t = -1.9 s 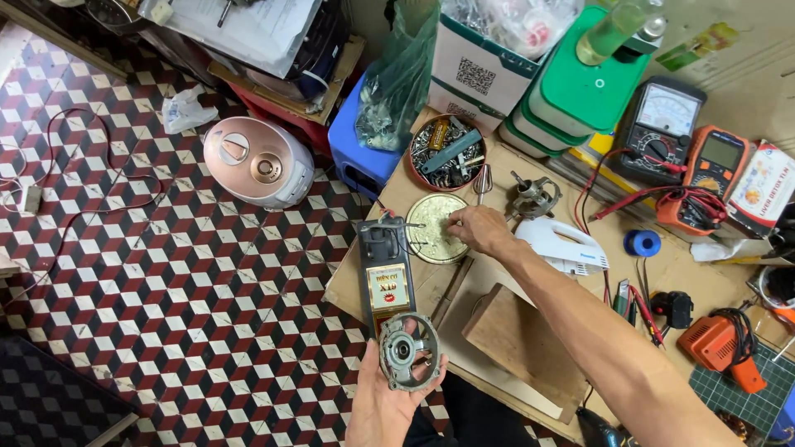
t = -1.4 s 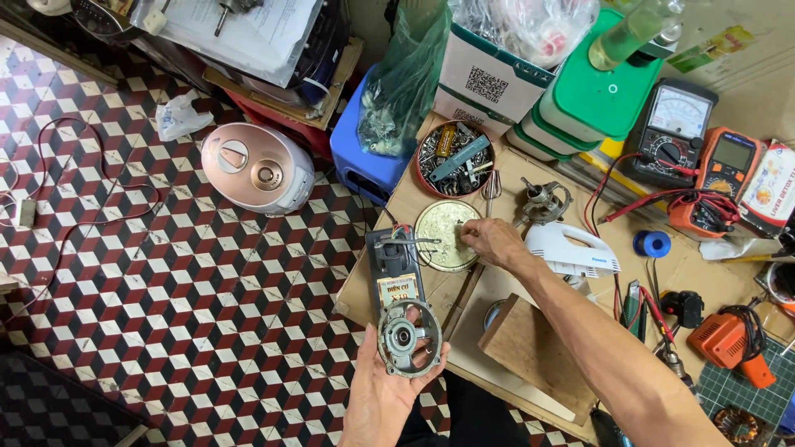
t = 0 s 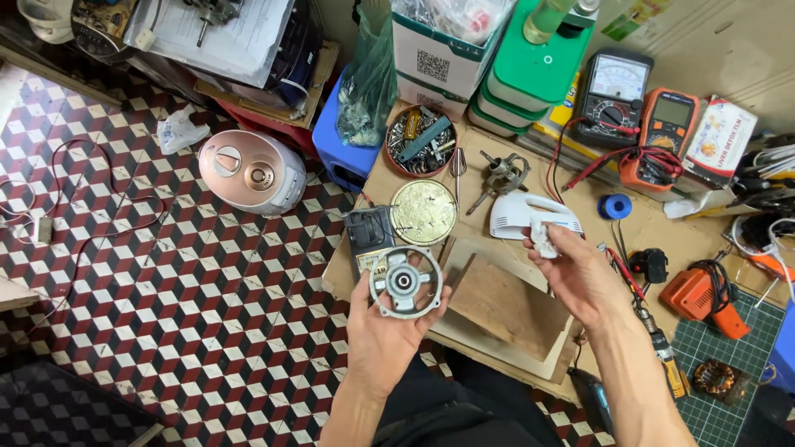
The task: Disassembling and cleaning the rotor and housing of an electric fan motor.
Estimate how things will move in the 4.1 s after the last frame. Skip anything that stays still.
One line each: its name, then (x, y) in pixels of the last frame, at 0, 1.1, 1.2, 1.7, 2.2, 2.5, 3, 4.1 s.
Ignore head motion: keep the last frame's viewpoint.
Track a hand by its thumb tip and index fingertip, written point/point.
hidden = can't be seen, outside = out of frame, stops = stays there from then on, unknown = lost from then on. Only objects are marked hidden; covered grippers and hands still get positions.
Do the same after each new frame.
round grey motor end cover: (405, 282) (580, 369) (581, 371) (533, 365) (532, 369) (541, 367) (524, 352) (531, 314)
crumpled white tissue: (543, 238) (578, 367) (582, 384) (649, 362) (596, 363) (600, 340) (605, 314) (575, 250)
left hand: (365, 274)/(417, 263) (595, 401)/(558, 329) (591, 402)/(554, 327) (491, 367)/(538, 337) (492, 370)/(539, 343) (529, 373)/(527, 341) (549, 366)/(492, 322) (511, 181)/(476, 164)
right hand: (556, 230)/(540, 224) (600, 404)/(587, 382) (598, 416)/(584, 395) (662, 352)/(635, 345) (607, 364)/(586, 356) (561, 401)/(550, 380) (599, 314)/(596, 307) (602, 334)/(615, 318)

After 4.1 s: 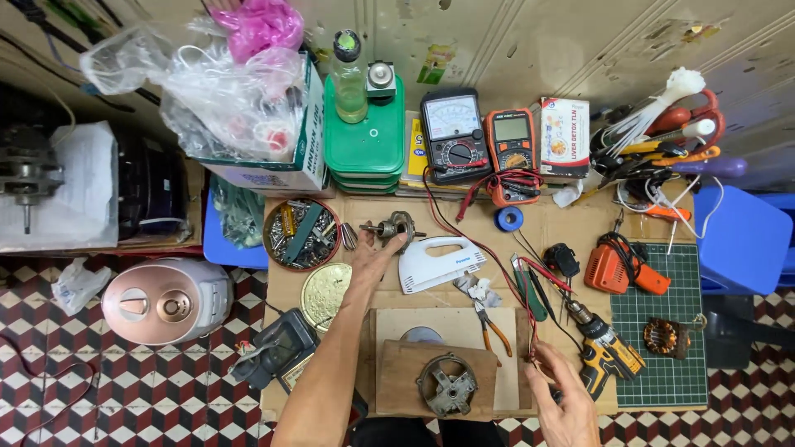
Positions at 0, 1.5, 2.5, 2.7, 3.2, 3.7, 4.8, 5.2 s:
motor rotor with shaft and housing: (395, 231) (471, 423) (529, 427) (525, 419) (528, 423) (525, 438) (513, 436) (660, 406)
left hand: (403, 238)/(369, 226) outside/(429, 349) outside/(497, 396) outside/(500, 396) outside/(462, 377) (467, 441)/(475, 407) (472, 415)/(472, 396) (474, 304)/(479, 294)
right hand: (532, 371)/(540, 346) (505, 430)/(498, 365) (549, 411)/(518, 358) (551, 404)/(516, 350) (537, 424)/(535, 363) (534, 440)/(553, 396) (542, 426)/(499, 411) (676, 442)/(638, 402)

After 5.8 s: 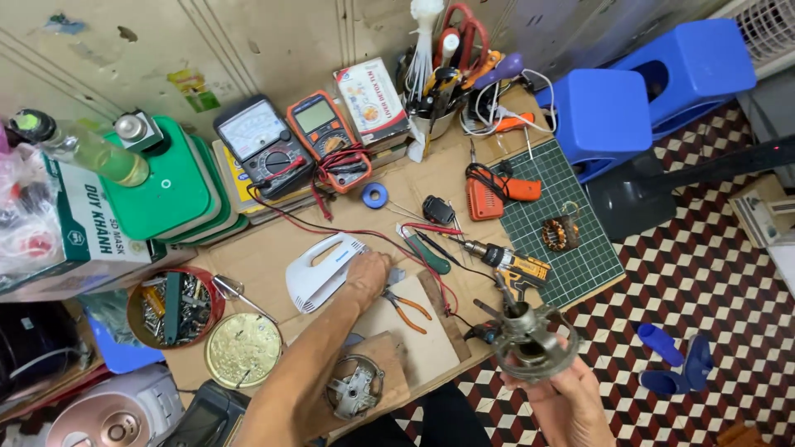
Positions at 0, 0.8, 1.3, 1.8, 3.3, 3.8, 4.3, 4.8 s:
motor rotor with shaft and housing: (532, 338) (515, 323) (464, 336) (445, 360) (425, 355) (441, 359) (444, 355) (416, 346)
crumpled white tissue: (396, 279) (434, 271) (422, 351) (407, 366) (379, 360) (400, 388) (402, 385) (365, 371)
left hand: (382, 269)/(384, 269) (422, 275)/(419, 272) (401, 354)/(398, 341) (387, 364)/(390, 335) (367, 358)/(375, 338) (380, 380)/(383, 353) (381, 388)/(382, 351) (355, 370)/(363, 334)
right hand: (557, 364)/(532, 340) (542, 344)/(514, 318) (481, 377)/(474, 321) (458, 383)/(482, 354) (444, 390)/(450, 333) (477, 348)/(447, 359) (475, 369)/(443, 339) (444, 380)/(441, 299)

